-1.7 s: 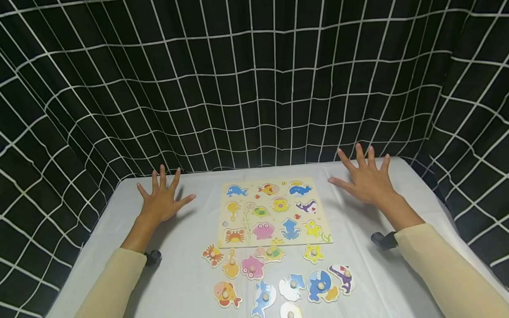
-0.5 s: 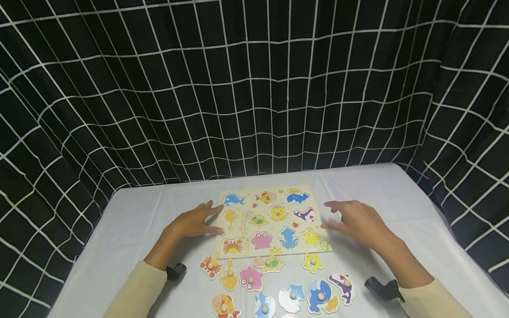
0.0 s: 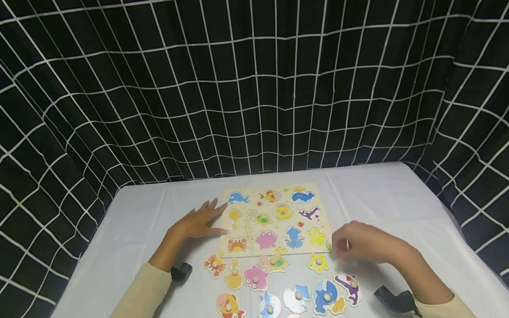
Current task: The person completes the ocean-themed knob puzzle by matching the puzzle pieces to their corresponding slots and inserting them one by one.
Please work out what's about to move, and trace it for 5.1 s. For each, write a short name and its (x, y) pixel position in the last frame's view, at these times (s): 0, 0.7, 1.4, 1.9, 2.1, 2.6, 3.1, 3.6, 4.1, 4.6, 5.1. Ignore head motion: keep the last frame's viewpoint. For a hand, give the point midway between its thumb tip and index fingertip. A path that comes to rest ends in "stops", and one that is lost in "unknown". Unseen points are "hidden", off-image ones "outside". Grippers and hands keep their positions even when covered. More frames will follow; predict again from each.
purple orca puzzle piece: (349, 287) (348, 289) (350, 286) (351, 273) (352, 274) (341, 255) (326, 227) (315, 217) (312, 216) stops
right hand: (342, 250) (352, 272) (355, 270) (358, 261) (361, 263) (349, 249) (334, 224) (326, 213) (320, 211) (317, 210) (315, 210)

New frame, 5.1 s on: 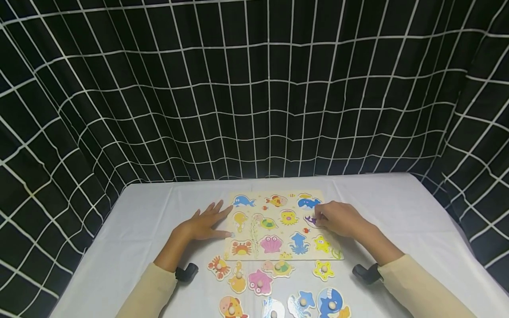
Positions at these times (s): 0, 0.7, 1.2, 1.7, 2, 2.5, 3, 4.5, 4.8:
yellow starfish puzzle piece: (323, 269) (323, 269) (323, 269) (323, 269) (322, 272) (321, 271) (320, 272) (328, 251) (330, 248)
right hand: (321, 216) (321, 217) (326, 223) (328, 251) (327, 259) (325, 261) (324, 263) (332, 243) (334, 241)

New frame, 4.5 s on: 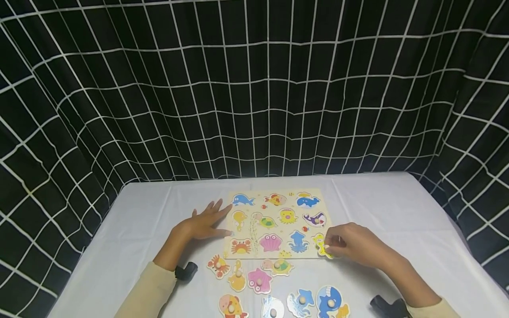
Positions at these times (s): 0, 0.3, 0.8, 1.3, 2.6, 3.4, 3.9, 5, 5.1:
blue whale puzzle piece with orange spout: (332, 302) (332, 302) (332, 302) (332, 302) (332, 302) (332, 302) (331, 306) (328, 285) (328, 284)
right hand: (331, 241) (333, 240) (328, 237) (326, 236) (330, 239) (333, 288) (339, 293) (335, 273) (335, 273)

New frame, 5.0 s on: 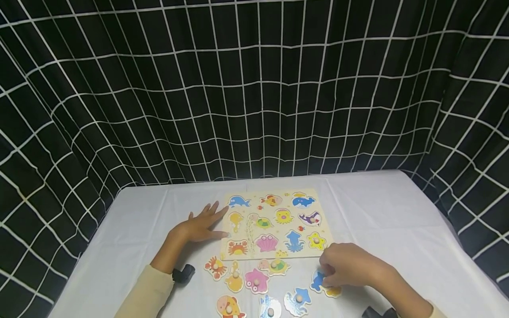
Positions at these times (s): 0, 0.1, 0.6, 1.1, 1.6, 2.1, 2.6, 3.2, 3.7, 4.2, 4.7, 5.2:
blue whale puzzle piece with orange spout: (324, 283) (324, 282) (318, 268) (319, 248) (317, 219) (307, 206) (302, 203) stops
right hand: (331, 271) (331, 271) (326, 259) (327, 240) (324, 213) (315, 199) (309, 195) (308, 199) stops

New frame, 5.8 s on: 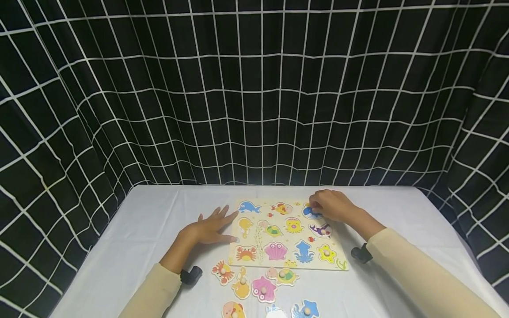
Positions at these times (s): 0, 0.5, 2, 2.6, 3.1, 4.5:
blue squid puzzle piece: (306, 310) (306, 310) (306, 310) (303, 313) (306, 308) (305, 259)
right hand: (318, 205) (319, 203) (316, 263) (316, 299) (312, 292) (311, 251)

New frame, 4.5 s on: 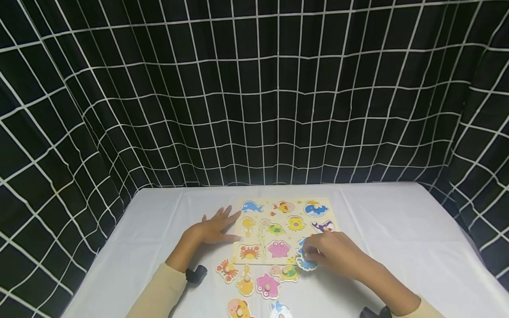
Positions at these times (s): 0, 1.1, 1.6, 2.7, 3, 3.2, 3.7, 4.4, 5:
blue squid puzzle piece: (307, 255) (305, 250) (304, 250) (304, 243) stops
right hand: (313, 248) (310, 238) (310, 238) (305, 247) (299, 260) (295, 265) (293, 264) (295, 260) (300, 261)

